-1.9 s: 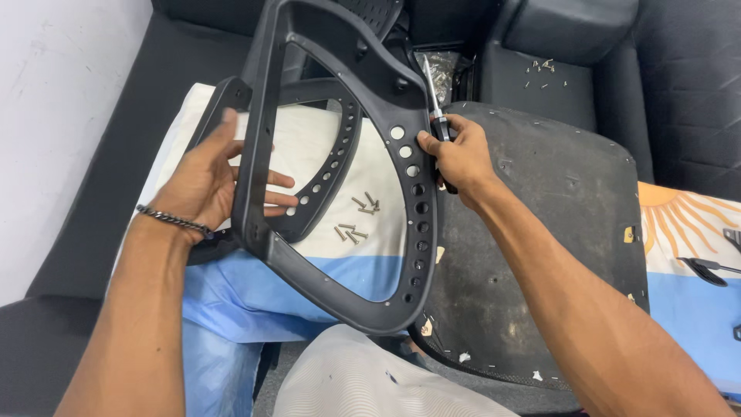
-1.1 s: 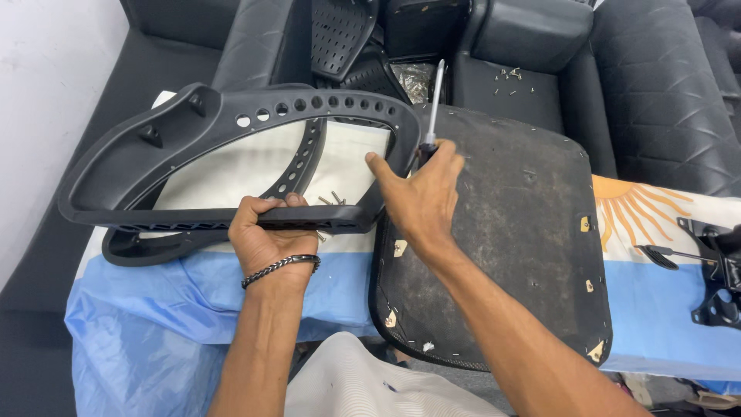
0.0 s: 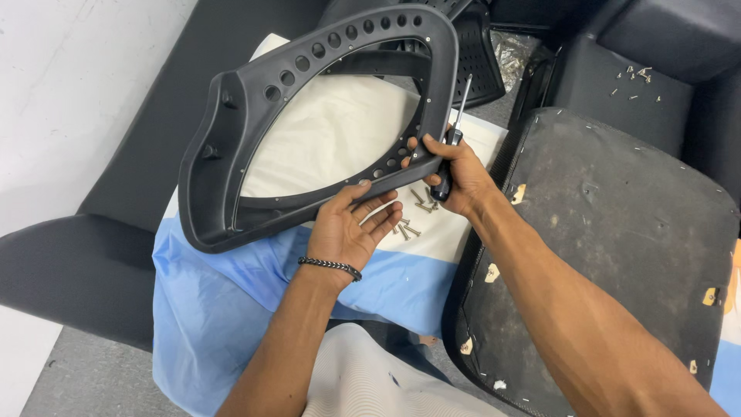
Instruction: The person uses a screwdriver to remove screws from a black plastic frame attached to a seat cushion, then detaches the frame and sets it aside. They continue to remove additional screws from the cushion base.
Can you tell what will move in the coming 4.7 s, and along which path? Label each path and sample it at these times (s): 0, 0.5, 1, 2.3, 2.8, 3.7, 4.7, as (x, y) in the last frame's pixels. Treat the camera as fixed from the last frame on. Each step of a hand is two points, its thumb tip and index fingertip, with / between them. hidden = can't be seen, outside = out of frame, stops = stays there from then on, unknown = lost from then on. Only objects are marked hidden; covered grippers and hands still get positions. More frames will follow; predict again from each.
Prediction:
black plastic armrest frame: (318, 127) (303, 111) (282, 108) (288, 128) stops
black-handled screwdriver: (453, 137) (437, 110) (416, 106) (473, 216) (557, 299) (567, 318) (562, 303)
black seat cushion: (596, 266) (596, 266) (596, 266) (596, 266) (572, 293) (570, 292) (549, 274)
left hand: (365, 183)/(378, 187) (323, 176)/(346, 183) (300, 155)/(332, 165) (349, 192)/(368, 209) (449, 289)/(423, 261) (431, 288)/(413, 269) (380, 230)/(384, 215)
right hand: (425, 134)/(421, 140) (413, 105)/(407, 111) (392, 103)/(397, 112) (463, 224)/(468, 207) (545, 317)/(566, 301) (557, 340)/(573, 313) (547, 329)/(568, 308)

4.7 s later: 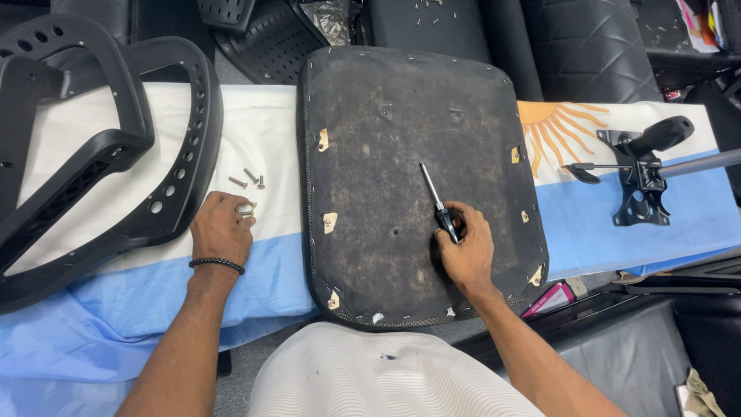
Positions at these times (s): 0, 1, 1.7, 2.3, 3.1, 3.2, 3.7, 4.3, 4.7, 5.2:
black-handled screwdriver: (440, 206) (434, 203) (384, 208) (384, 205) (370, 151) (367, 149) (365, 149) (365, 146) (352, 137) (341, 130)
small metal screw: hidden (259, 186) (312, 147) (313, 144) (320, 148) stops
left hand: (251, 221)/(247, 204) (266, 191)/(259, 184) (313, 144)/(310, 144) (322, 148)/(312, 140) (322, 156)/(317, 146) (322, 156)/(317, 147) (319, 153)/(318, 147) (319, 155)/(320, 146) (318, 153)/(323, 140) (340, 145)/(324, 150)
right hand: (438, 234)/(446, 208) (437, 233)/(446, 207) (393, 237)/(391, 212) (394, 232)/(389, 213) (388, 164)/(386, 148) (383, 159)/(379, 143) (383, 159)/(379, 144) (381, 158)/(378, 141) (369, 135)/(369, 132) (350, 105)/(371, 121)

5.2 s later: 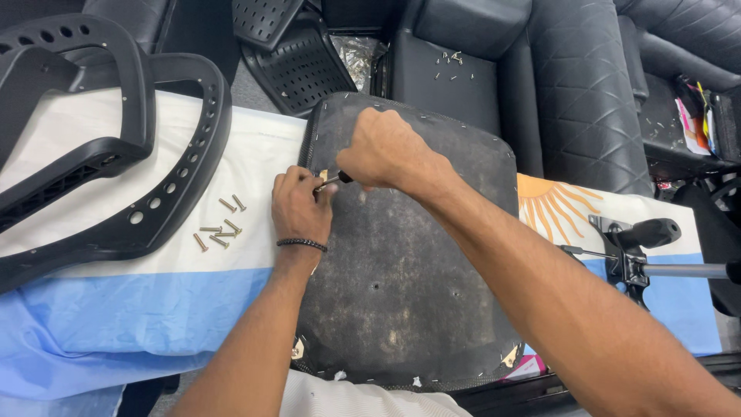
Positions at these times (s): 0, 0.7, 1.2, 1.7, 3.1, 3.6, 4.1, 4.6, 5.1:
black-handled screwdriver: (339, 177) (342, 170) (344, 171) (348, 170) (326, 163) (325, 168) (333, 164) (334, 167) (345, 167)
left hand: (337, 185)/(320, 187) (328, 193)/(316, 187) (322, 190)/(313, 189) (321, 192)/(313, 188) (317, 183)/(310, 185) (322, 183)/(313, 185) (324, 188)/(309, 182) (321, 187)/(311, 192) (328, 191)/(311, 188)
right hand: (353, 155)/(371, 173) (351, 169)/(371, 151) (363, 171)/(366, 141) (361, 151)/(404, 177) (324, 181)/(305, 146) (322, 155)/(356, 160) (335, 157)/(351, 148) (337, 158)/(348, 129) (350, 170)/(371, 169)

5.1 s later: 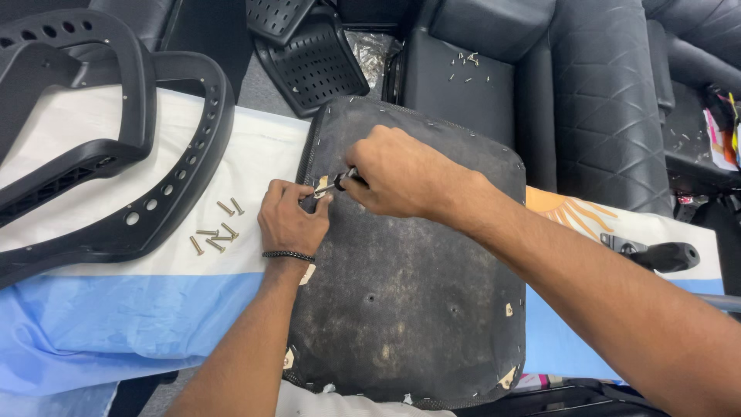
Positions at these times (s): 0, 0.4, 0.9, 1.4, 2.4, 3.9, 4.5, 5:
black-handled screwdriver: (343, 180) (337, 190) (331, 183) (332, 182) (339, 179) (331, 176) (334, 170) (337, 165)
left hand: (328, 200)/(310, 196) (322, 200)/(310, 201) (325, 203)/(312, 204) (317, 203)/(313, 200) (323, 202)/(309, 191) (317, 199)/(309, 196) (314, 193)/(311, 198) (331, 197)/(322, 176)
right hand: (348, 183)/(370, 183) (361, 182)/(340, 167) (342, 162)/(363, 169) (360, 178)/(365, 174) (352, 178)/(371, 181) (343, 178)/(345, 148) (327, 166)/(349, 141) (313, 164)/(335, 148)

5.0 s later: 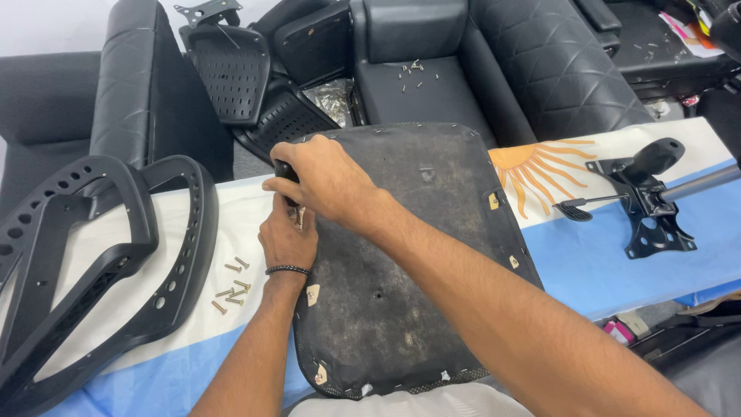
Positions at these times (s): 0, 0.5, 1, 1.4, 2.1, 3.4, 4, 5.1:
left hand: (308, 211)/(295, 198) (298, 210)/(297, 190) (294, 207)/(296, 188) (308, 199)/(300, 191) (301, 197)/(293, 189) (290, 199)/(285, 188) (300, 203)/(286, 189) (316, 200)/(303, 189)
right hand: (267, 186)/(281, 168) (289, 186)/(272, 168) (290, 181)/(258, 150) (272, 182)/(278, 157) (276, 181)/(275, 150) (273, 181)/(276, 158) (277, 191)/(288, 166) (284, 189)/(299, 169)

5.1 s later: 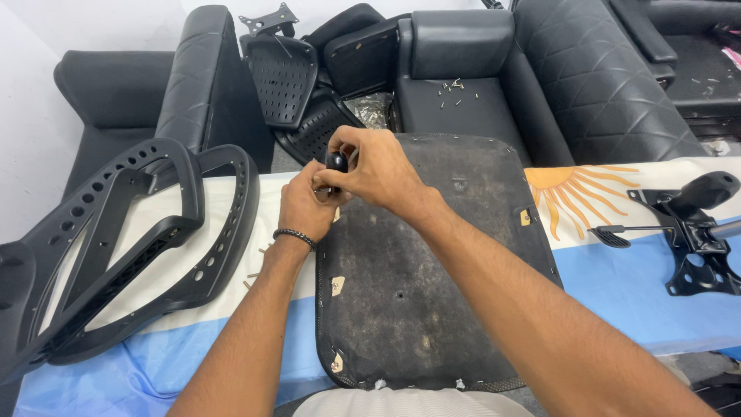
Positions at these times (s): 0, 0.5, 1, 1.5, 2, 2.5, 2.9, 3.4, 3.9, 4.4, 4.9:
left hand: (350, 194)/(338, 182) (335, 214)/(329, 181) (329, 189)/(329, 180) (339, 193)/(337, 182) (344, 193)/(336, 188) (340, 193)/(326, 189) (339, 195)/(329, 174) (336, 193)/(334, 177) (337, 189)/(338, 169) (337, 193)/(337, 180) (330, 192)/(325, 174)
right hand: (322, 178)/(337, 161) (328, 176)/(325, 156) (330, 164)/(318, 124) (325, 168)/(324, 144) (321, 169)/(343, 164) (319, 170)/(335, 155) (326, 161)/(331, 147) (337, 159)/(330, 143) (327, 154)/(331, 131) (320, 170)/(348, 158) (328, 173)/(322, 148)

